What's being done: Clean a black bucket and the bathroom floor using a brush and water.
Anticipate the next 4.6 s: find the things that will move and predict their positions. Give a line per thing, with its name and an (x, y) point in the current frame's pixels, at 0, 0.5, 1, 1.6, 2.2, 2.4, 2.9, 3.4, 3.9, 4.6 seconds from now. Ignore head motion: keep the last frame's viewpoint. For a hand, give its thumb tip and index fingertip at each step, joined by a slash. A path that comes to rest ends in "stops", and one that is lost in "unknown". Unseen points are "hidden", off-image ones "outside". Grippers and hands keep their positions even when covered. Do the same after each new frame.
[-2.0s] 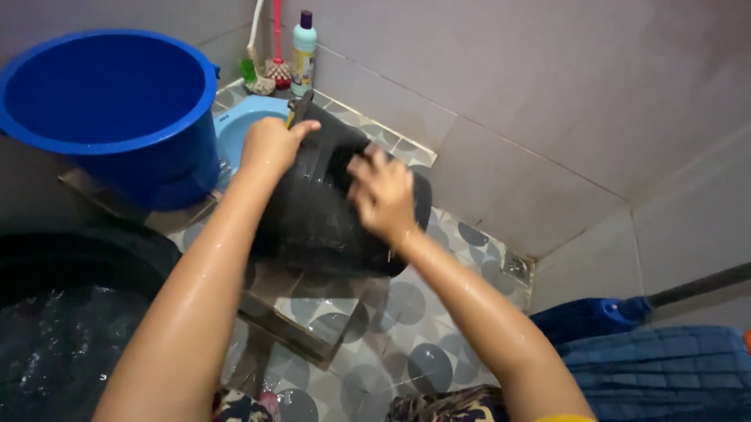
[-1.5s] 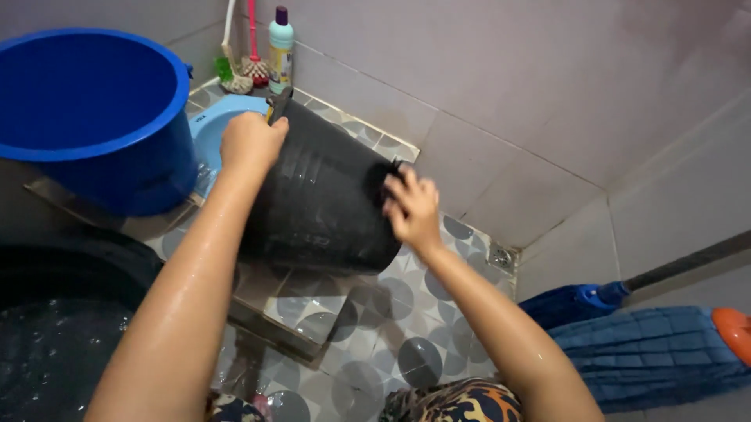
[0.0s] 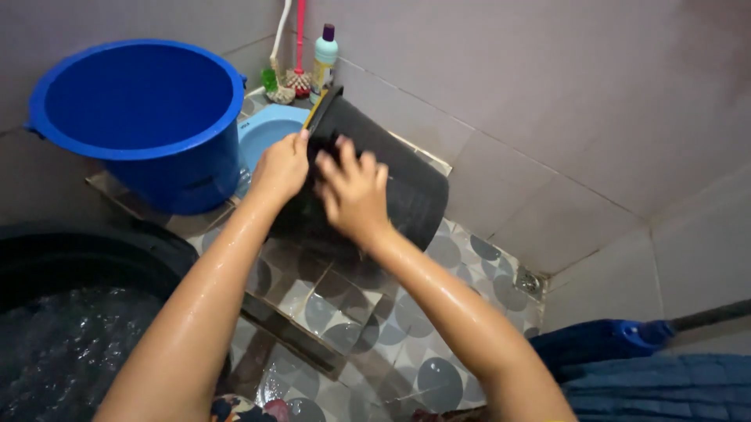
black bucket with yellow handle: (358, 182) (354, 185) (355, 202) (353, 196) (358, 201) (352, 198) (377, 200) (372, 199) (372, 203) (357, 202)
black scrub brush: (331, 158) (348, 188) (407, 142) (394, 137) (367, 114) (329, 193) (386, 245) (386, 213) (401, 210) (383, 160)
left hand: (304, 134)/(303, 144) (305, 131)/(300, 147) (323, 146)/(302, 129) (319, 148)/(308, 144) (319, 129)/(315, 138) (317, 124)/(303, 138) (343, 136)/(323, 129) (342, 136)/(325, 136) (346, 137)/(329, 135) (331, 136)/(311, 138)
right hand: (325, 180)/(326, 150) (356, 204)/(351, 176) (402, 151)/(408, 136) (379, 163)/(383, 140) (358, 138)/(366, 120) (334, 213)/(332, 182) (397, 257)/(397, 231) (389, 242)/(391, 216) (407, 230)/(410, 208) (373, 186)/(378, 161)

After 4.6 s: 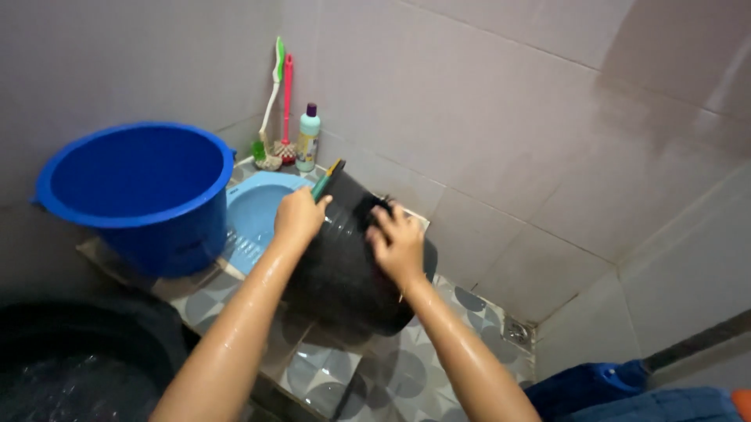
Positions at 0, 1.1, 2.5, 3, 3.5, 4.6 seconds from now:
black bucket with yellow handle: (356, 256) (335, 268) (347, 261) (335, 263) (335, 263) (347, 254)
black scrub brush: (375, 215) (353, 194) (371, 193) (347, 215) (341, 207) (398, 208)
left hand: (328, 198)/(309, 201) (299, 216)/(280, 223) (302, 203)/(298, 221) (303, 190)/(297, 214) (306, 186)/(296, 204) (308, 204)/(281, 212)
right hand: (369, 238)/(371, 215) (345, 214)/(351, 197) (360, 210)/(365, 193) (354, 241)/(352, 218) (343, 230)/(345, 207) (403, 218)/(406, 210)

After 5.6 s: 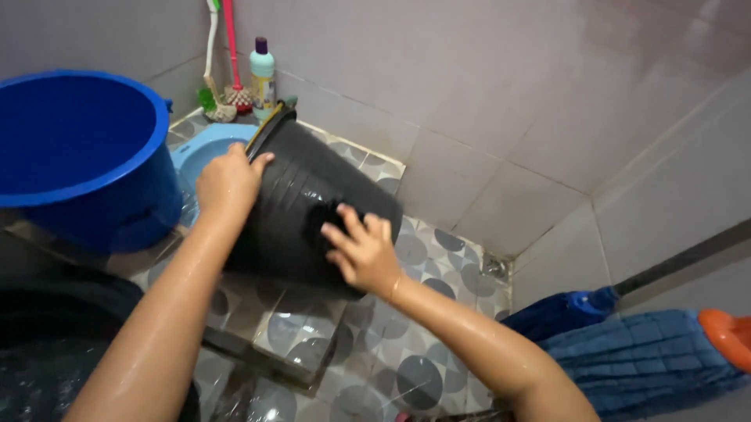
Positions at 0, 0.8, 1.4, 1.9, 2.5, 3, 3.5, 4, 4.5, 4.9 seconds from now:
black bucket with yellow handle: (309, 209) (296, 231) (303, 216) (294, 208) (308, 203) (328, 205) (317, 207) (319, 192) (285, 166) (283, 201)
black scrub brush: (327, 223) (280, 166) (367, 169) (345, 213) (283, 122) (225, 195) (263, 210) (381, 201) (404, 115) (322, 123)
left hand: (272, 155)/(241, 161) (244, 173)/(232, 188) (254, 163)/(232, 178) (249, 169)/(237, 164) (241, 210)/(232, 209) (259, 230)/(241, 208) (242, 219)/(238, 213) (261, 177)/(251, 181) (161, 174)/(190, 178) (180, 205)/(186, 214)
right hand: (337, 255)/(331, 229) (282, 195)/(278, 169) (366, 176)/(367, 167) (350, 239)/(349, 213) (279, 143)/(284, 127) (248, 219)/(228, 194) (279, 240)/(269, 208) (386, 220)/(388, 195) (414, 126)/(418, 111) (335, 152)/(328, 123)

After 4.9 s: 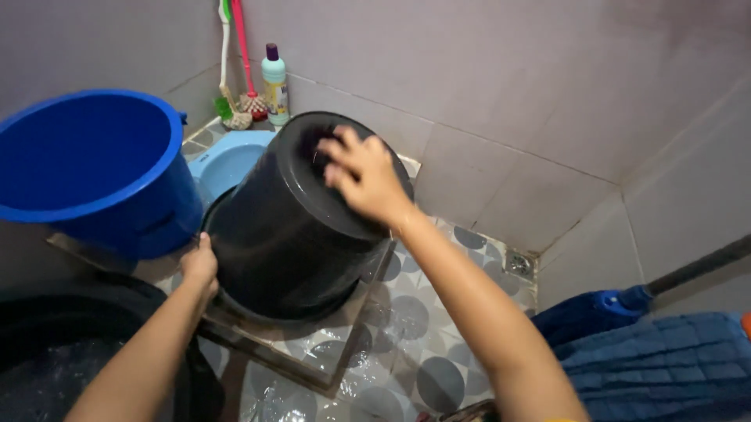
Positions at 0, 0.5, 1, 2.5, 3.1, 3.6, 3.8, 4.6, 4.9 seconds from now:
black bucket with yellow handle: (303, 220) (327, 228) (317, 192) (326, 268) stops
black scrub brush: (325, 147) (346, 134) (481, 179) (126, 316) outside outside outside outside outside
left hand: (205, 230)/(212, 238) (228, 229)/(230, 242) (228, 171)/(228, 185) (101, 344)/(118, 326) outside outside outside outside outside
right hand: (338, 174)/(331, 146) (355, 160)/(354, 135) (483, 183)/(489, 172) (181, 252)/(177, 248) outside outside outside outside (114, 338)/(134, 348)

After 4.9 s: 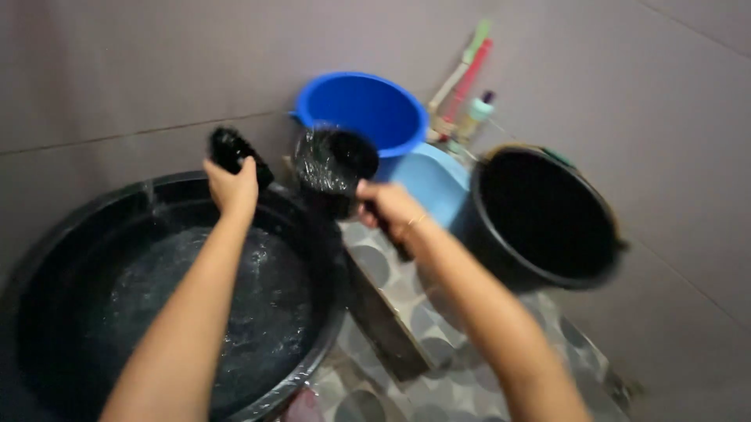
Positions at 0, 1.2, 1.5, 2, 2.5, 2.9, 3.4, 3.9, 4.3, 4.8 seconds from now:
black bucket with yellow handle: (537, 223) (537, 223) (537, 223) (537, 223) (537, 223) (537, 223) (537, 223) (562, 255) (553, 241) (680, 363)
black scrub brush: (238, 158) (539, 260) (497, 249) (439, 235) (403, 252) (374, 266) stops
black water dipper: (334, 170) outside outside (560, 157) (332, 219) (261, 316) (375, 240) outside outside outside
left hand: (250, 158)/(222, 160) (548, 270)/(556, 265) (552, 273)/(557, 269) (442, 221)/(440, 212) (331, 273)/(331, 266) (203, 296)/(196, 295) (321, 219)/(312, 213) (556, 337)/(562, 308) (656, 303)/(637, 286) (728, 317)/(699, 316)
right hand: (360, 189)/(363, 204) (749, 295)/outside (699, 255)/(710, 246) (508, 181)/(528, 173) (341, 244)/(341, 240) (257, 333)/(259, 330) (384, 232)/(388, 246) (691, 282)/(697, 292) outside outside

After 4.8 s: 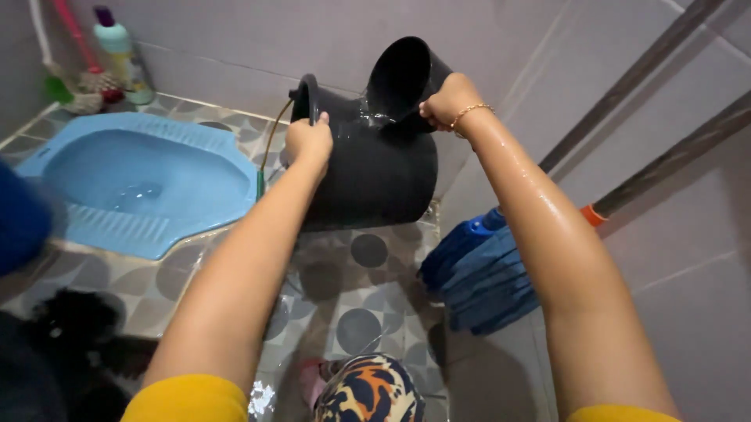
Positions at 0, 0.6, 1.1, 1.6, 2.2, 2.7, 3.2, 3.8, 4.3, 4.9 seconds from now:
black bucket with yellow handle: (361, 158) (381, 172) (368, 155) (349, 179) (354, 190) (338, 182) stops
black water dipper: (408, 84) (494, 105) (471, 78) (432, 78) (401, 135) (403, 157) (404, 171) outside outside outside
left hand: (324, 117)/(318, 130) (332, 144)/(336, 150) (314, 148)/(322, 150) (377, 188)/(367, 189) (344, 227)/(344, 223) (295, 193)/(294, 170) (340, 229)/(352, 210) outside outside outside
right hand: (423, 108)/(434, 117) (493, 132)/(509, 134) (477, 113)/(478, 112) (422, 114)/(436, 112) (402, 162)/(409, 169) (403, 179)/(406, 187) (401, 196)/(412, 197) (67, 282)/(77, 265) outside (36, 312)/(55, 316)

